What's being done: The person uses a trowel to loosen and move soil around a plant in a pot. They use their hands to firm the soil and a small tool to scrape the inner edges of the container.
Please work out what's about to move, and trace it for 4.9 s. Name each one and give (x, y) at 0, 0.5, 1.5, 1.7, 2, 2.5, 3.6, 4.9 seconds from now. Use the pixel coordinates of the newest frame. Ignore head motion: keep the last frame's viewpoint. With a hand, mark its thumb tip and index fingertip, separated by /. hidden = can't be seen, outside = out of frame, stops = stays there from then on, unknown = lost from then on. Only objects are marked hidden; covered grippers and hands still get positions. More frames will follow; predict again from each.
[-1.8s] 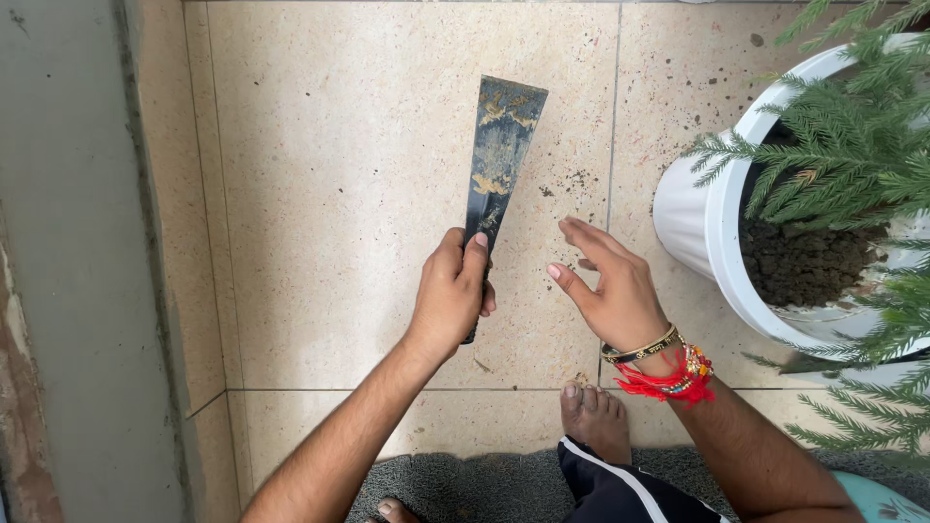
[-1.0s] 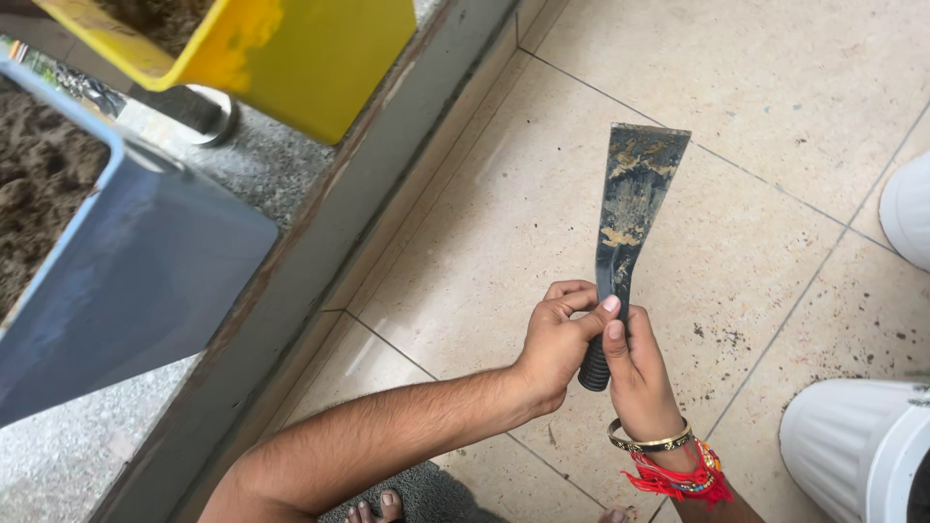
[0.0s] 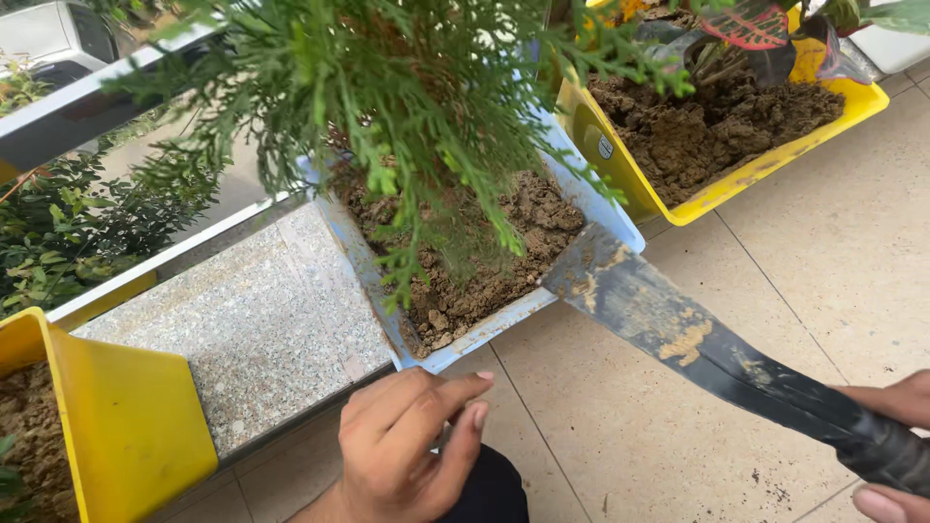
metal trowel with black ribbed handle: (727, 363) (698, 241) (627, 233) (632, 265) (622, 254) (710, 218) (599, 161) (703, 188)
left hand: (480, 403)/(479, 380) (462, 318)/(452, 269) (472, 307)/(441, 238) (469, 303)/(444, 236) (458, 295)/(442, 229) (449, 276)/(446, 218) (462, 236)/(436, 197) (449, 268)/(446, 220)
right hand: (794, 443)/(808, 379) (790, 246)/(800, 191) (650, 301)/(689, 296) (662, 326)/(662, 296) (660, 329)/(664, 311) (816, 384)/(798, 303) (651, 278)/(627, 211) (818, 299)/(783, 245)

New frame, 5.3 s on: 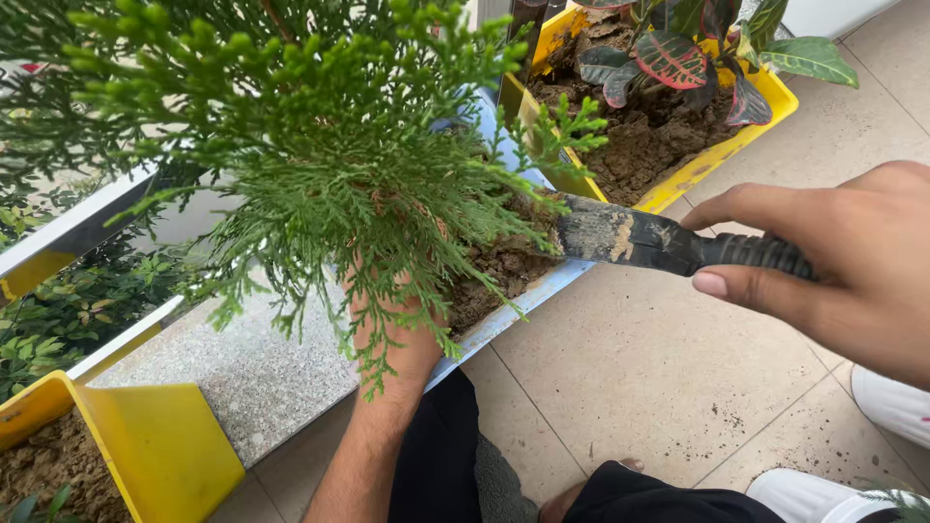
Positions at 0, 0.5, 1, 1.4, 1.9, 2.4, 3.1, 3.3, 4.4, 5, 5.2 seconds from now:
metal trowel with black ribbed handle: (657, 243) (581, 307) (532, 329) (543, 325) (617, 316) (625, 315) (650, 310) (692, 297) (626, 324) (717, 326) (634, 325)
left hand: (425, 295)/(421, 248) (424, 286)/(442, 263) (432, 303)/(428, 268) (425, 300)/(433, 261) (426, 309)/(440, 256) (429, 312)/(433, 275) (434, 310)/(438, 266) (437, 314)/(435, 274) (444, 312)/(439, 286) (450, 310)/(447, 289) (450, 312)/(448, 288)
right hand: (701, 284)/(702, 237) (624, 267)/(650, 256) (554, 351)/(574, 319) (579, 342)/(583, 314) (657, 386)/(657, 319) (645, 401)/(661, 357) (700, 407)/(714, 349) (730, 412)/(737, 342) (648, 390)/(666, 337) (850, 370)/(838, 348) (713, 364)/(747, 362)

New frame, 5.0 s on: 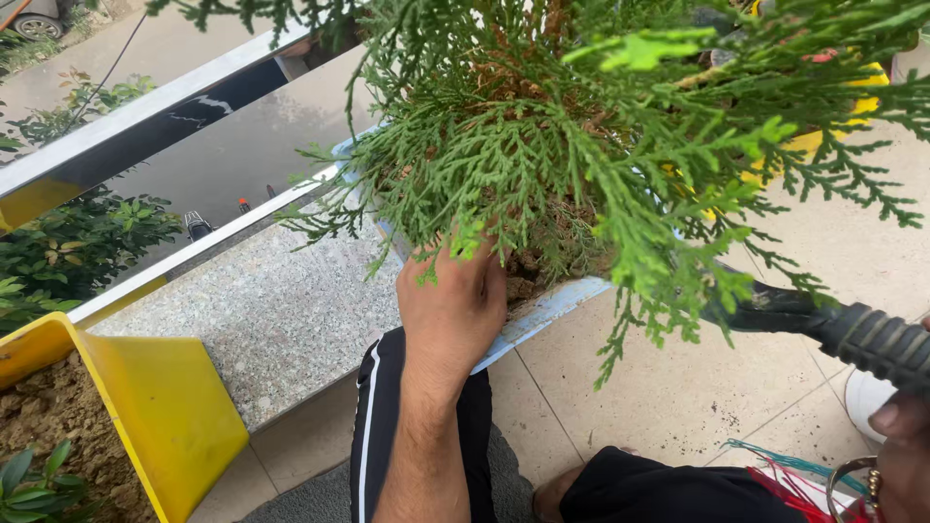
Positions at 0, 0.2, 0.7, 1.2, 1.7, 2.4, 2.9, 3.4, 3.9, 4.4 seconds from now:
metal trowel with black ribbed handle: (763, 308) (699, 294) (700, 304) (670, 286) (671, 274) (634, 283) (628, 288) (632, 295) (646, 299) (649, 290)
left hand: (493, 262)/(494, 238) (494, 265)/(496, 237) (495, 261)/(485, 237) (490, 271)/(488, 214) (495, 262)/(486, 227) (469, 270)/(479, 229) (465, 280)/(466, 231) (479, 275)/(476, 222) stops
right hand: (915, 359)/(893, 338) (801, 337)/(825, 340) (778, 342)/(804, 342) (754, 329)/(788, 328) (723, 307)/(750, 339) (681, 358)/(657, 320) (668, 380)/(660, 321) (646, 402)/(657, 332) (671, 415)/(682, 333) (659, 404)/(665, 327)

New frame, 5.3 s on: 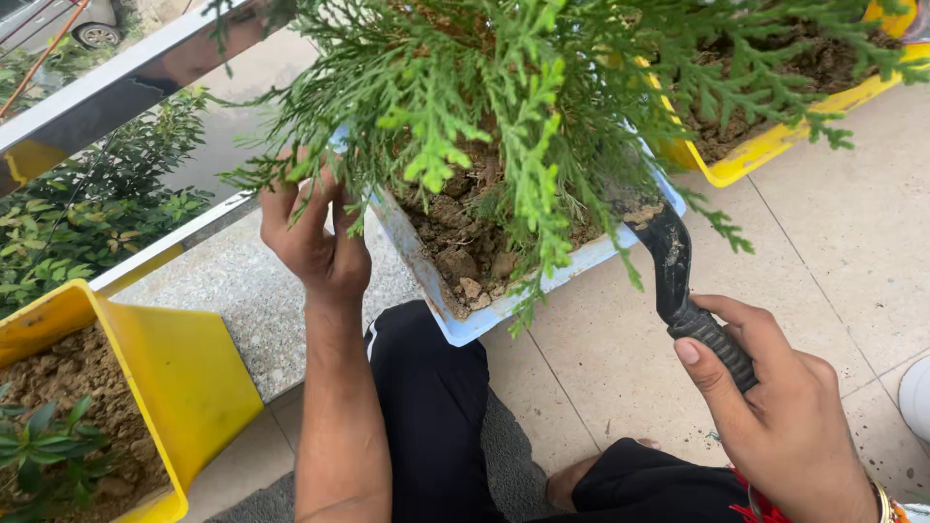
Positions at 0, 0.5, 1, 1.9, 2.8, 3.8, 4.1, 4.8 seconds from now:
metal trowel with black ribbed handle: (667, 250) (668, 248) (693, 251) (710, 258) (618, 270) (686, 291) (708, 298) (657, 304)
light blue square pot with thuja plant: (501, 189) (507, 186) (485, 207) (512, 200) (506, 208) (483, 199) (495, 203) (507, 209)
left hand: (344, 185)/(333, 156) (413, 258)/(400, 234) (453, 313)/(424, 299) (484, 320)/(460, 316) (479, 341)/(440, 313) (491, 316)/(437, 322) (486, 316)/(435, 325) (454, 301)/(432, 312)
right hand: (691, 350)/(709, 309) (697, 345)/(707, 306) (707, 331)/(720, 298) (760, 316)/(747, 265) (679, 309)/(712, 281) (667, 340)/(707, 301) (677, 340)/(723, 302) (752, 330)/(761, 322)

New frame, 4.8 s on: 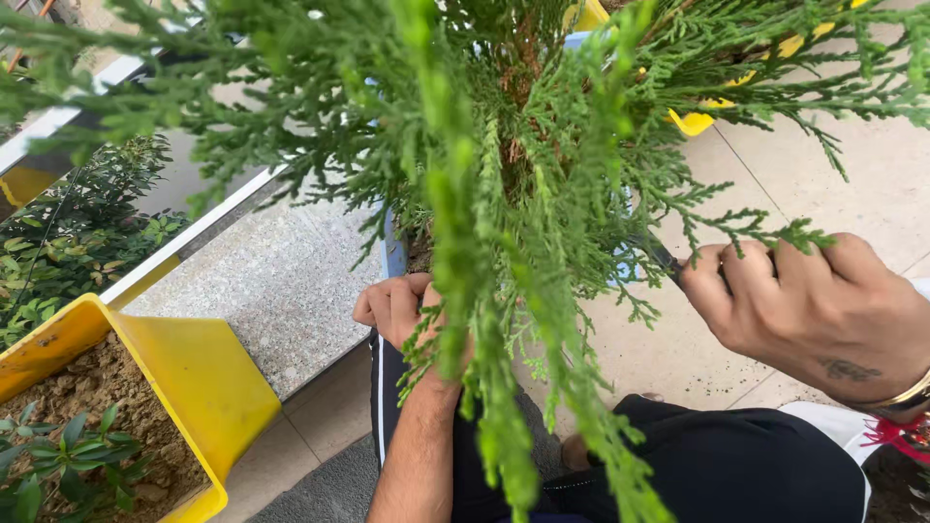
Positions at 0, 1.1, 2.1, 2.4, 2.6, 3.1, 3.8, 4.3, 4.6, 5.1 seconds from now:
metal trowel with black ribbed handle: (657, 254) hidden (564, 271) (565, 272) (566, 272) (569, 273) (642, 295) (638, 292) (635, 291) (664, 284)
left hand: (465, 277)/(446, 290) (498, 290)/(452, 298) (477, 304)/(394, 307) (400, 281)/(392, 261) (386, 273)/(389, 257) (385, 269)/(389, 255) (380, 271)/(384, 257) (376, 272)/(381, 258) (378, 269)/(373, 262) (399, 173)/(398, 210)
right hand: (747, 265)/(754, 258) (734, 274)/(747, 280) (733, 280)/(728, 274) (716, 315)/(707, 304) (696, 314)/(684, 301) (666, 306)/(649, 288) (672, 301)/(648, 278) (677, 310)/(644, 282) (694, 323)/(650, 286) (796, 262)/(723, 264)

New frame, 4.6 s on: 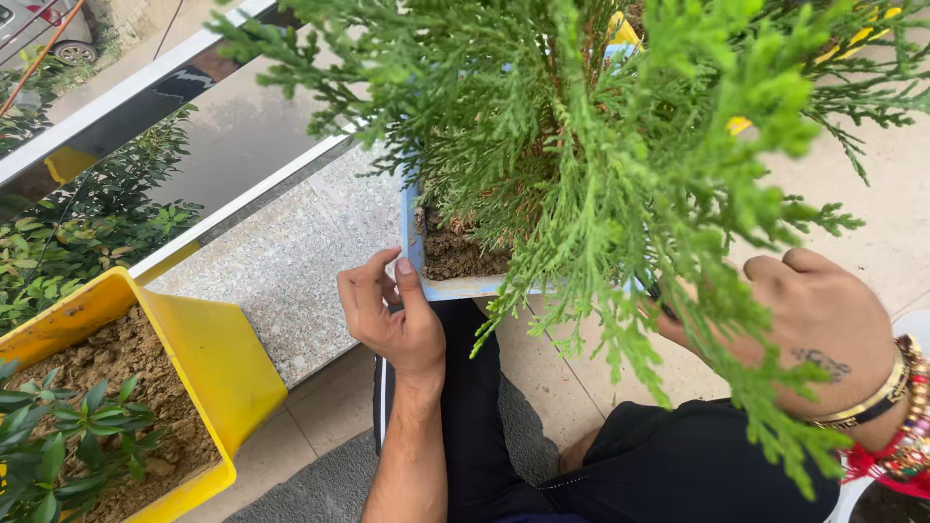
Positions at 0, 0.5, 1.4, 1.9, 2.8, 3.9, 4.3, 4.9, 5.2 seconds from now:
metal trowel with black ribbed handle: (650, 291) (676, 287) (703, 282) (617, 290) hidden (564, 305) (577, 299) stops
light blue square pot with thuja plant: (526, 174) (533, 176) (508, 191) (506, 186) (494, 165) (512, 202) (510, 188) (513, 191) (512, 195)
left hand: (400, 257)/(395, 250) (422, 166)/(417, 204) (420, 251)/(430, 298) (390, 220)/(339, 193) (404, 226)/(366, 196) (443, 270)/(377, 219) (454, 253)/(383, 216) (422, 248)/(365, 209) (418, 251)/(361, 202)
right hand: (708, 324)/(664, 286) (808, 268)/(735, 269) (769, 311)/(791, 302) (734, 280)/(722, 245) (606, 311)/(630, 295) (577, 321)/(650, 326) (608, 330)/(661, 346) (614, 334)/(660, 332) (601, 325)/(669, 333)

